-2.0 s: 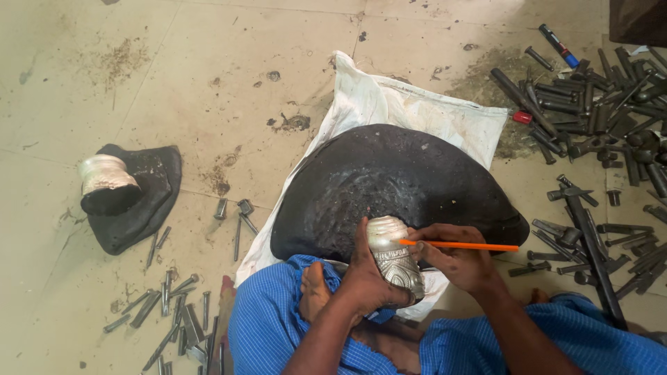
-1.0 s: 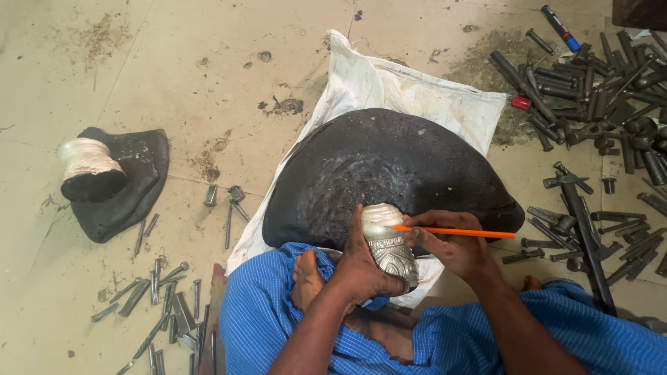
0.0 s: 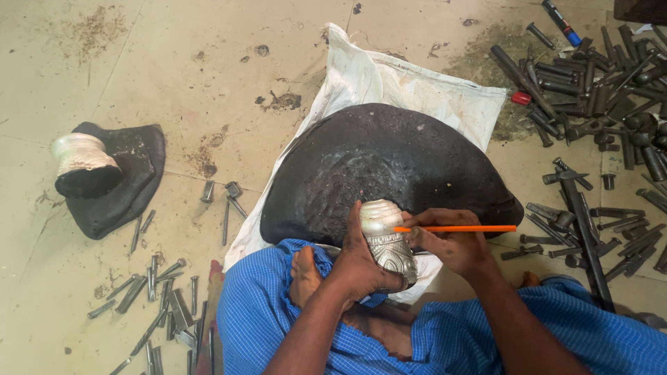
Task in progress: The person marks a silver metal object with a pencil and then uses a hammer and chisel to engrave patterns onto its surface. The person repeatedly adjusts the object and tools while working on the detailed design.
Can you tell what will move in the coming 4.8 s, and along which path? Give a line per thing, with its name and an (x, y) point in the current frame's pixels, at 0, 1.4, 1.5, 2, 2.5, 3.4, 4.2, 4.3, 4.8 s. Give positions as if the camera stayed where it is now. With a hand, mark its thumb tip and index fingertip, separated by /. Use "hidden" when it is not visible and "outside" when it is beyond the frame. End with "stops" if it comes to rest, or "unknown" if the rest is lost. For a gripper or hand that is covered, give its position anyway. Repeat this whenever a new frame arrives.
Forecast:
engraved silver metal vessel: (387, 242) (413, 257) (414, 258) (397, 262) (480, 274) outside outside stops
orange pencil: (453, 229) (476, 247) (477, 248) (464, 247) (551, 250) outside outside outside outside
left hand: (406, 286)/(350, 201) (425, 299)/(368, 214) (429, 300)/(370, 214) (414, 305)/(355, 217) (490, 321)/(405, 218) outside/(409, 306) outside outside unknown
right hand: (413, 228)/(408, 221) (428, 251)/(427, 243) (433, 251)/(431, 242) (418, 246)/(414, 238) (496, 248)/(482, 242) (550, 367)/(545, 315) outside outside outside

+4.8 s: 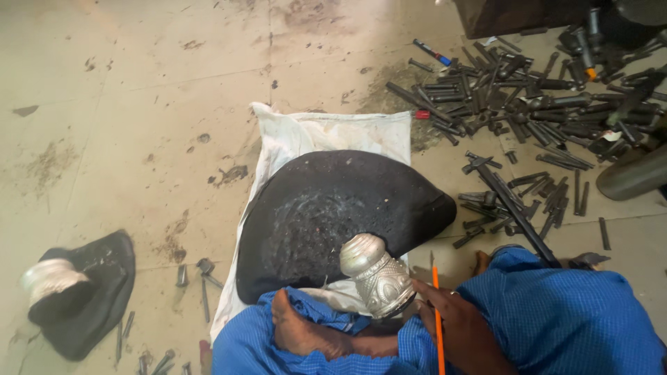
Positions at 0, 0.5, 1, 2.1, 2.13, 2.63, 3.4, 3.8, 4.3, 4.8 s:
engraved silver metal vessel: (377, 276) (379, 290) (348, 285) (375, 278) (375, 277) (364, 280) (342, 289) (334, 295) stops
orange pencil: (438, 316) (409, 308) (386, 313) (419, 306) (419, 305) (412, 304) (397, 307) (404, 297) (415, 304) (427, 301)
left hand: (439, 313)/(400, 258) (379, 240)/(359, 217) (334, 266)/(337, 240) (350, 268)/(337, 237) (352, 264)/(338, 235) (357, 234)/(348, 226) (294, 243)/(298, 229) outside/(289, 317) outside/(298, 365) outside
right hand: (420, 308)/(415, 280) (383, 324)/(401, 271) (365, 328)/(376, 273) (403, 313)/(404, 268) (403, 312)/(403, 269) (396, 307)/(394, 277) (381, 304)/(388, 271) (388, 286)/(395, 262) (397, 291)/(402, 269) (408, 286)/(408, 266)

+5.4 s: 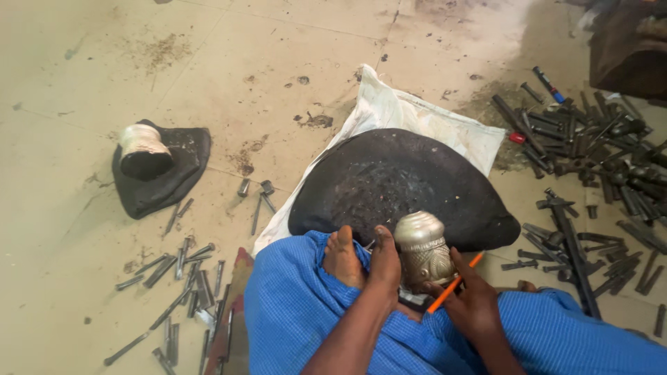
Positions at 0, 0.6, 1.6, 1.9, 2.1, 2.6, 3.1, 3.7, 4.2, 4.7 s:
engraved silver metal vessel: (424, 252) (442, 240) (449, 246) (450, 245) (454, 240) (398, 216) (357, 186) (376, 194) (382, 189) (386, 176)
orange pencil: (455, 282) (486, 275) (491, 283) (490, 279) (484, 264) (413, 206) (400, 209) (457, 264) (449, 266) (441, 262)
left hand: (382, 225)/(389, 230) (381, 224)/(401, 225) (417, 238)/(425, 262) (420, 240)/(424, 253) (437, 255)/(406, 215) (421, 250)/(395, 229) (352, 163)/(350, 126) (376, 166)/(359, 164) (383, 162)/(365, 151) (400, 142)/(382, 137)
right hand: (428, 287)/(455, 248) (471, 260)/(465, 251) (474, 272)/(473, 252) (479, 267)/(486, 250) (452, 266)/(495, 236) (414, 217)/(384, 198) (381, 212)/(393, 189) (441, 260)/(440, 252) (431, 261)/(433, 259) (427, 260)/(429, 254)

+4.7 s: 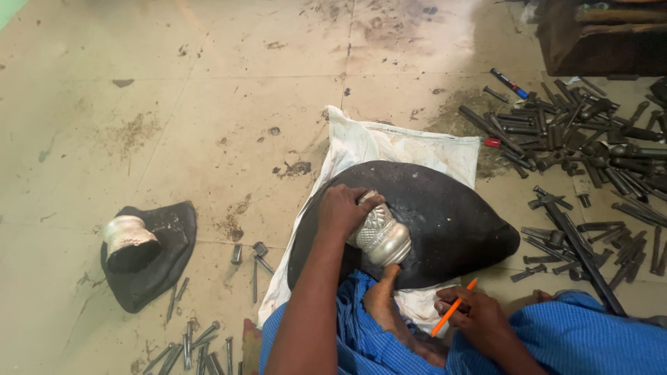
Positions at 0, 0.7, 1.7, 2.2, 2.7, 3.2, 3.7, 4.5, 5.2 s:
engraved silver metal vessel: (379, 231) (382, 236) (394, 254) stops
orange pencil: (454, 306) (419, 242) (518, 282) (508, 281) (499, 280) stops
black-handled hammer: (582, 252) hidden hidden hidden hidden (513, 227) (486, 220) (453, 226) (468, 192)
small steel chisel: hidden hidden hidden hidden hidden (342, 233) (392, 217) (397, 228) (393, 233)
left hand: (385, 200)/(367, 193) (377, 191)/(360, 201) (366, 230)/(360, 223) outside outside/(203, 372) (340, 246)/(334, 231) (399, 222)/(394, 208) (398, 226)/(388, 195) (394, 231)/(384, 198)
right hand: (440, 307)/(441, 297) (398, 241)/(399, 221) (529, 288)/(522, 268) unknown

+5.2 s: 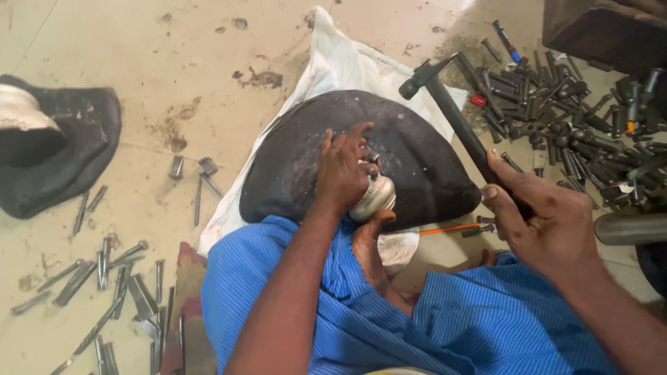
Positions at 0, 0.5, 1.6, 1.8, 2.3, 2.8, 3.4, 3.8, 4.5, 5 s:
engraved silver metal vessel: (372, 193) (372, 193) (372, 193) (372, 193) (372, 193) (372, 193) (372, 193) (372, 193) (372, 193) (354, 179)
black-handled hammer: (465, 133) (449, 147) (431, 153) (408, 174) (393, 186) (405, 171) (391, 187) (387, 185) (467, 164) (389, 162)
small steel chisel: (372, 165) (366, 165) (357, 170) (356, 172) (351, 175) (347, 177) (342, 182) (339, 185) (264, 173) (298, 170)
left hand: (373, 163)/(371, 124) (366, 164)/(364, 127) (355, 174)/(354, 136) (355, 177)/(352, 140) (352, 178)/(351, 156) (347, 182)/(343, 154) (345, 188)/(337, 154) (340, 192)/(334, 158) (278, 177)/(267, 162) (305, 171)/(304, 162)
right hand: (479, 200)/(475, 164) (477, 206)/(470, 178) (465, 212)/(456, 180) (460, 219)/(449, 187) (452, 233)/(435, 193) (447, 231)/(431, 194) (437, 246)/(415, 199) (432, 252)/(406, 208) (451, 228)/(459, 204) (371, 192)/(391, 182)

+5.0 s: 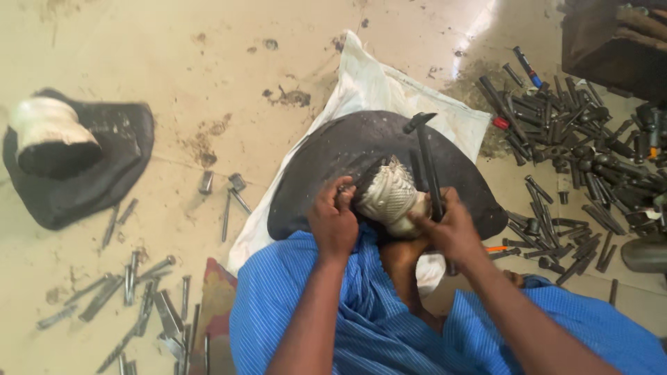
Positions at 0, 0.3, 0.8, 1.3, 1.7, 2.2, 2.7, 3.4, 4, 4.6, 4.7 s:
black-handled hammer: (431, 182) (438, 173) (465, 172) (471, 172) (450, 169) (450, 175) (458, 177) (473, 171) (461, 193) (446, 211) (468, 208)
small steel chisel: (343, 189) (361, 205) (388, 152) (407, 170) (404, 173) (403, 175) (402, 178) (399, 181) (395, 184) (396, 195) (395, 195)
left hand: (350, 189)/(348, 180) (366, 206)/(366, 193) (396, 158)/(394, 143) (412, 177)/(408, 161) (405, 178)/(406, 146) (406, 180)/(406, 143) (403, 179)/(405, 143) (397, 182)/(403, 145) (400, 193)/(403, 149) (397, 198)/(403, 159) (394, 199)/(403, 160)
right hand: (413, 211)/(432, 202) (426, 191)/(438, 189) (459, 207)/(465, 204) (490, 218)/(490, 179) (494, 207)/(484, 174) (492, 214)/(485, 175) (499, 225)/(494, 185) (501, 240)/(494, 197) (495, 253)/(487, 212) (489, 280)/(486, 232) (492, 284)/(490, 235)

